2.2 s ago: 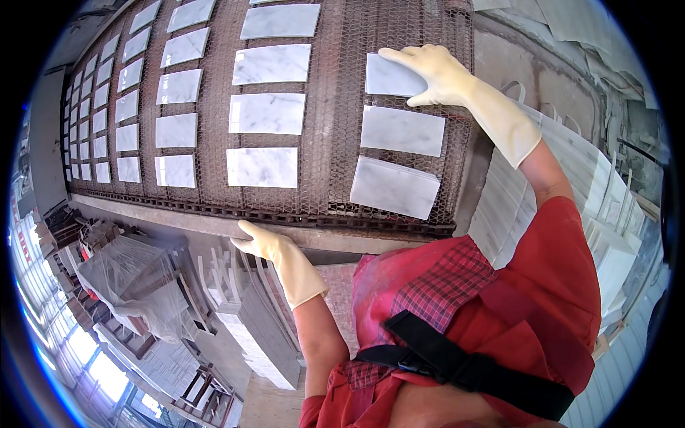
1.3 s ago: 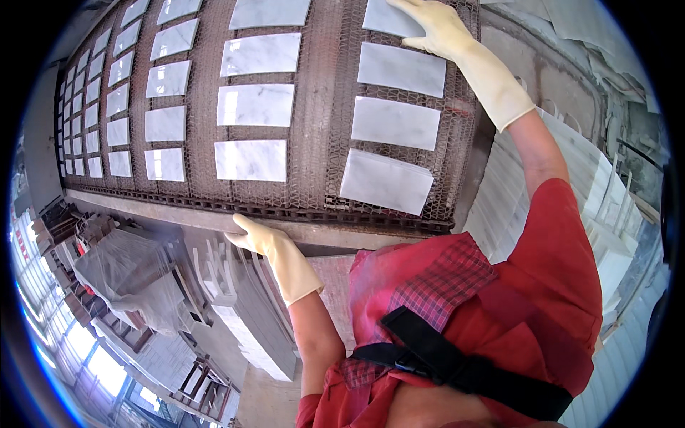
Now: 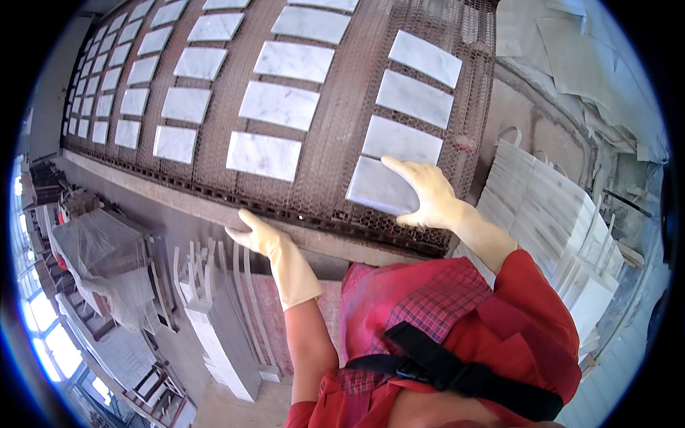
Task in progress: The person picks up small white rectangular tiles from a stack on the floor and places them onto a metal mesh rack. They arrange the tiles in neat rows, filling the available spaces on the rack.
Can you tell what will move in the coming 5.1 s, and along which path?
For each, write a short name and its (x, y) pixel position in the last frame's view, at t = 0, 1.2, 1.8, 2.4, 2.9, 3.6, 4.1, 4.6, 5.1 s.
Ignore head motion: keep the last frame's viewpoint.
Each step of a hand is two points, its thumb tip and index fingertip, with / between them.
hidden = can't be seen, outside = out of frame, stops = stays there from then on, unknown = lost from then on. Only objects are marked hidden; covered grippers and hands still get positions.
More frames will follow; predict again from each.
white marble tile: (384, 187) (425, 23) (427, 31) stops
white marble tile: (384, 185) (421, 24) outside hidden hidden hidden (430, 2) stops
white marble tile: (384, 184) (422, 22) outside (455, 57) (473, 128) (447, 193) (444, 193) (441, 192) (452, 185)
left hand: (242, 210)/(228, 227) (240, 220)/(228, 236) (244, 224)/(230, 239) (247, 220)/(232, 239) (253, 212)/(237, 230) (254, 203)/(237, 221) (373, 210)/(370, 177) (369, 200)/(392, 169) (372, 197)/(389, 166)
right hand: (402, 217)/(386, 158) (436, 50)/(422, 6) (428, 15)/outside (422, 20)/outside (468, 158)/(485, 112) (449, 216)/(454, 177) (443, 215)/(449, 177) (440, 213)/(446, 178) (449, 210)/(460, 169)

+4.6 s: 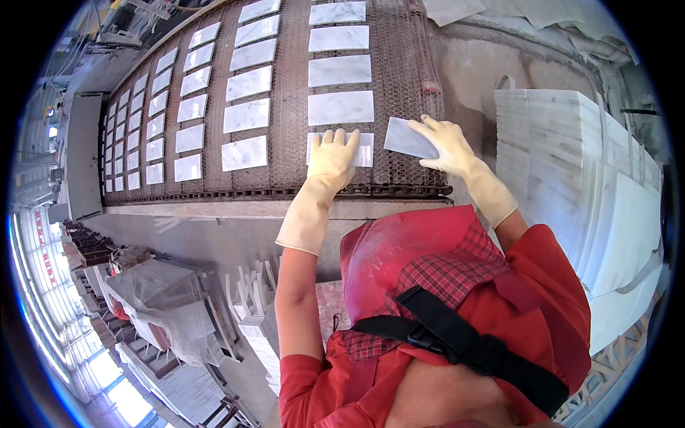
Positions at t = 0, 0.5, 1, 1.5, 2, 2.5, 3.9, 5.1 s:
white marble tile: (412, 138) (410, 123) (360, 10) (360, 8) (397, 21) (457, 119) (421, 158) hidden
left hand: (348, 166)/(356, 132) (350, 163)/(352, 130) (354, 177)/(347, 142) (347, 213)/(325, 189) (348, 214)/(325, 192) (352, 218)/(328, 200) (357, 242)/(330, 233) (357, 358)/(345, 366)
right hand: (424, 161)/(411, 123) (421, 149)/(412, 106) (365, 26)/(371, 3) (365, 22)/outside (401, 37)/(406, 15) (461, 140)/(465, 108) (401, 154)/(383, 132) (333, 341)/(319, 353)

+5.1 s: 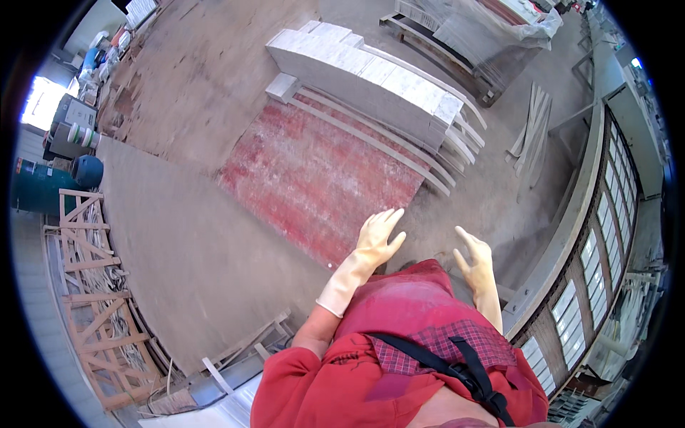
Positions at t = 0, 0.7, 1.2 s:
left hand: (403, 235)/(399, 209) (415, 141)/(405, 127) (412, 112)/(403, 100)
right hand: (456, 251)/(459, 228) (455, 134)/(448, 118) (428, 111)/(419, 98)

